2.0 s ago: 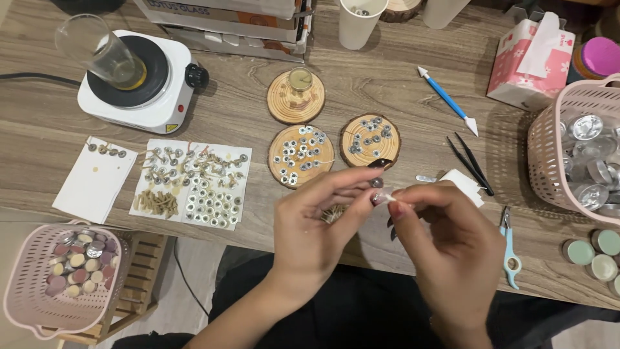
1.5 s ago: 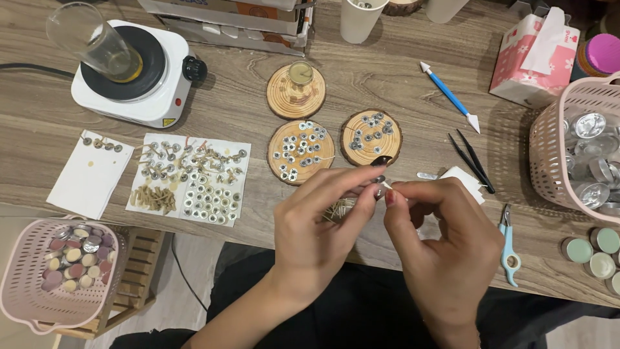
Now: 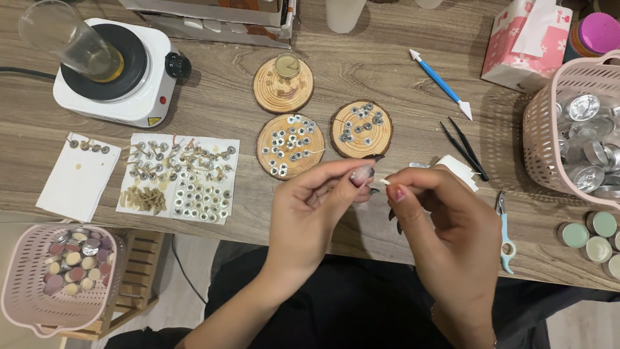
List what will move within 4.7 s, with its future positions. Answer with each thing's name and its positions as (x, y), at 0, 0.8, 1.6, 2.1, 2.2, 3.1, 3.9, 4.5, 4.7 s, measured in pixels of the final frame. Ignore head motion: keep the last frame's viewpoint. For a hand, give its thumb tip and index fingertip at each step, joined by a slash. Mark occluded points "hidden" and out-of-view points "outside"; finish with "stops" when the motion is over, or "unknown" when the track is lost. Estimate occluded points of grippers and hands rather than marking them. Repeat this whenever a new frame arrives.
short white candle wick: (386, 182) (369, 174) (360, 175) (354, 176) (351, 176) (346, 175) (332, 178) (352, 168) (345, 173)
small round metal wick tab: (370, 174) (359, 168) (355, 176) hidden hidden hidden hidden hidden (332, 158)
left hand: (358, 181)/(367, 163) (350, 171)/(360, 177) (350, 177)/(351, 177) (344, 175)/(340, 177) (344, 175)/(339, 176) (281, 146)/(335, 141) (283, 170)/(313, 122) (335, 176)/(342, 168) (320, 163)/(330, 154)
right hand: (392, 190)/(392, 185) (376, 182)/(381, 171) (364, 181)/(367, 174) (359, 180)/(360, 172) (358, 180)/(359, 172) (354, 180)/(355, 171) (337, 186)/(334, 177) (358, 178)/(354, 170) (350, 183)/(347, 172)

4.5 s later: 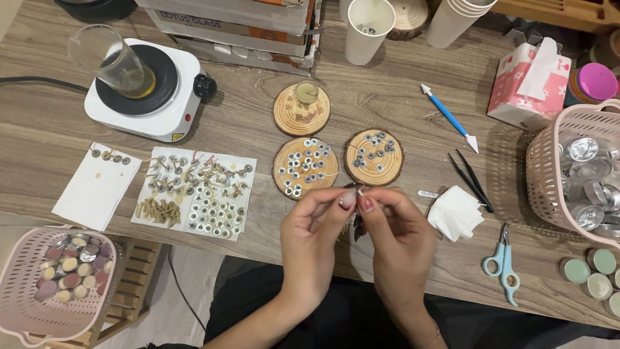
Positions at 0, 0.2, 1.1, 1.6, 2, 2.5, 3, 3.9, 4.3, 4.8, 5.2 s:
short white candle wick: (361, 194) (355, 199) (348, 197) (357, 207) (355, 204) (356, 200) (364, 196) (365, 199) (375, 202) (358, 198) (361, 205)
small round metal wick tab: hidden (343, 184) (344, 190) (350, 208) (351, 203) (355, 195) (358, 196) hidden hidden hidden hidden
left hand: (345, 202)/(351, 194) (332, 188)/(341, 179) (330, 190)/(341, 184) (336, 197)/(343, 190) (339, 200)/(346, 191) (341, 202)/(350, 191) (347, 204)/(356, 185) (331, 201)/(335, 184) (322, 188)/(334, 170) (329, 191)/(339, 176) (336, 202)/(335, 191)
right hand: (367, 204)/(363, 196) (359, 209)/(357, 198) (354, 207)/(351, 195) (360, 214)/(361, 210) (357, 210)/(359, 205) (357, 208)/(360, 205) (369, 200)/(366, 200) (374, 200)/(366, 200) (384, 206)/(376, 205) (365, 204)/(363, 201) (366, 209)/(365, 205)

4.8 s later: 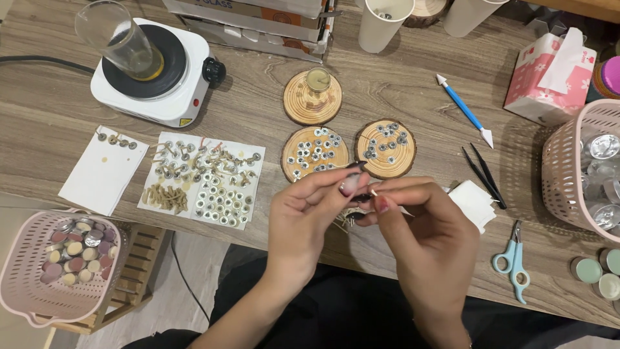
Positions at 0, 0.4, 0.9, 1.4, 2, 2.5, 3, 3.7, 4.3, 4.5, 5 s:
short white candle wick: (375, 194) (378, 201) (381, 202) (380, 207) (381, 205) (378, 197) (377, 193) (377, 195) (377, 194) (375, 195) (365, 187)
small round metal wick tab: hidden hidden hidden (369, 184) (371, 184) (373, 185) (374, 186) (377, 190) (373, 186) (372, 183) (365, 172)
left hand: (344, 186)/(354, 170) (351, 197)/(350, 186) (357, 200)/(358, 182) (362, 198)/(360, 174) (353, 195)/(360, 178) (358, 197)/(363, 181) (358, 199)/(363, 185) (365, 203)/(366, 185) (362, 190)/(359, 177) (361, 187)/(357, 174) (353, 180)/(365, 171)
right hand: (382, 200)/(380, 197) (382, 205)/(382, 202) (388, 209)/(389, 202) (389, 213)/(387, 209) (389, 211)/(387, 205) (385, 204)/(384, 200) (383, 198)/(385, 195) (384, 200)/(386, 198) (378, 203)/(375, 189) (381, 205)/(373, 189) (385, 206)/(401, 179)

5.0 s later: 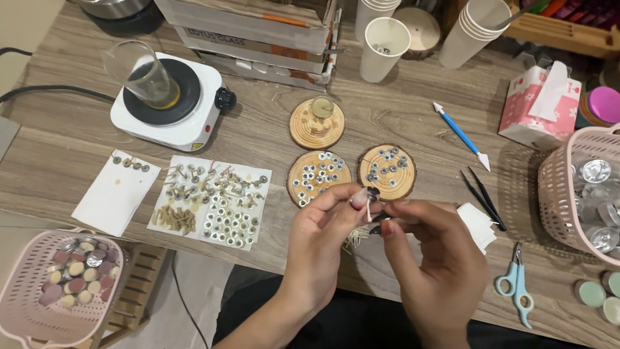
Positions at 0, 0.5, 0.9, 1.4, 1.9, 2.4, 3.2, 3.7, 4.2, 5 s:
short white candle wick: (369, 208) (366, 210) (373, 213) (384, 203) (383, 193) (384, 189) (383, 187) (363, 183) (373, 177) (311, 136)
small round metal wick tab: (369, 194) (363, 193) (367, 198) (371, 198) (374, 198) (374, 199) (374, 196) (354, 190) hidden hidden
left hand: (358, 201)/(369, 193) (351, 201)/(359, 196) (359, 206)/(365, 199) (360, 204)/(371, 196) (361, 202)/(369, 195) (363, 200)/(372, 195) (364, 206)/(371, 190) (344, 200)/(356, 184) (354, 188)/(362, 174) (300, 148)/(303, 136)
right hand: (388, 226)/(403, 201) (361, 231)/(376, 201) (366, 218)/(378, 197) (375, 210)/(386, 192) (378, 212)/(386, 196) (377, 212)/(385, 196) (375, 212)/(382, 192) (387, 212)/(392, 193) (453, 200)/(461, 178) (474, 125)/(481, 121)

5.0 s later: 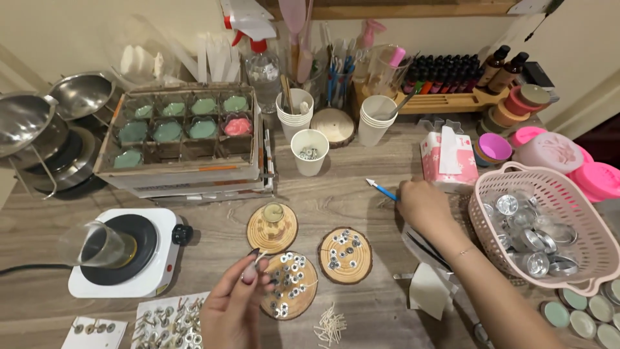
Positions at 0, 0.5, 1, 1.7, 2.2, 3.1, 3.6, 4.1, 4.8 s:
short white candle wick: (260, 258) (259, 258) (239, 280) (255, 270) (260, 270) (260, 267) (241, 287) outside outside
small white stirring spoon: (303, 108) (303, 108) (303, 108) (303, 108) (303, 108) (303, 108) (310, 87) (141, 132) (24, 262)
thin dark craft tool: (347, 78) (347, 78) (344, 76) (345, 55) (352, 46) hidden hidden hidden hidden
left hand: (250, 276)/(252, 258) (247, 274)/(251, 258) (224, 282)/(234, 282) (242, 292)/(245, 268) (243, 283)/(250, 274) (245, 285)/(249, 269) (225, 313)/(225, 291) outside outside
right hand: (401, 200)/(405, 195) (394, 175)/(401, 174) (345, 74)/(350, 66) (350, 35)/(354, 34) (366, 19)/(366, 22) (328, 80)/(325, 72) (303, 96)/(304, 87) (129, 150)/(135, 143) (47, 261)/(43, 247)

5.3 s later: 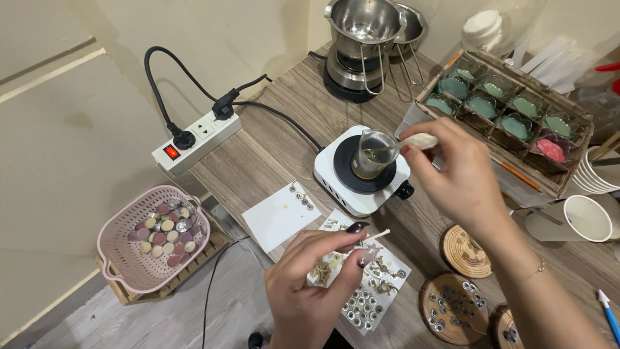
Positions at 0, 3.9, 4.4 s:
short white candle wick: (378, 236) (493, 327) (483, 318)
small white stirring spoon: (413, 142) outside outside
left hand: (362, 256)/(354, 236) (459, 331)/(470, 306) (457, 321)/(460, 296)
right hand: (408, 149)/(407, 139) outside outside

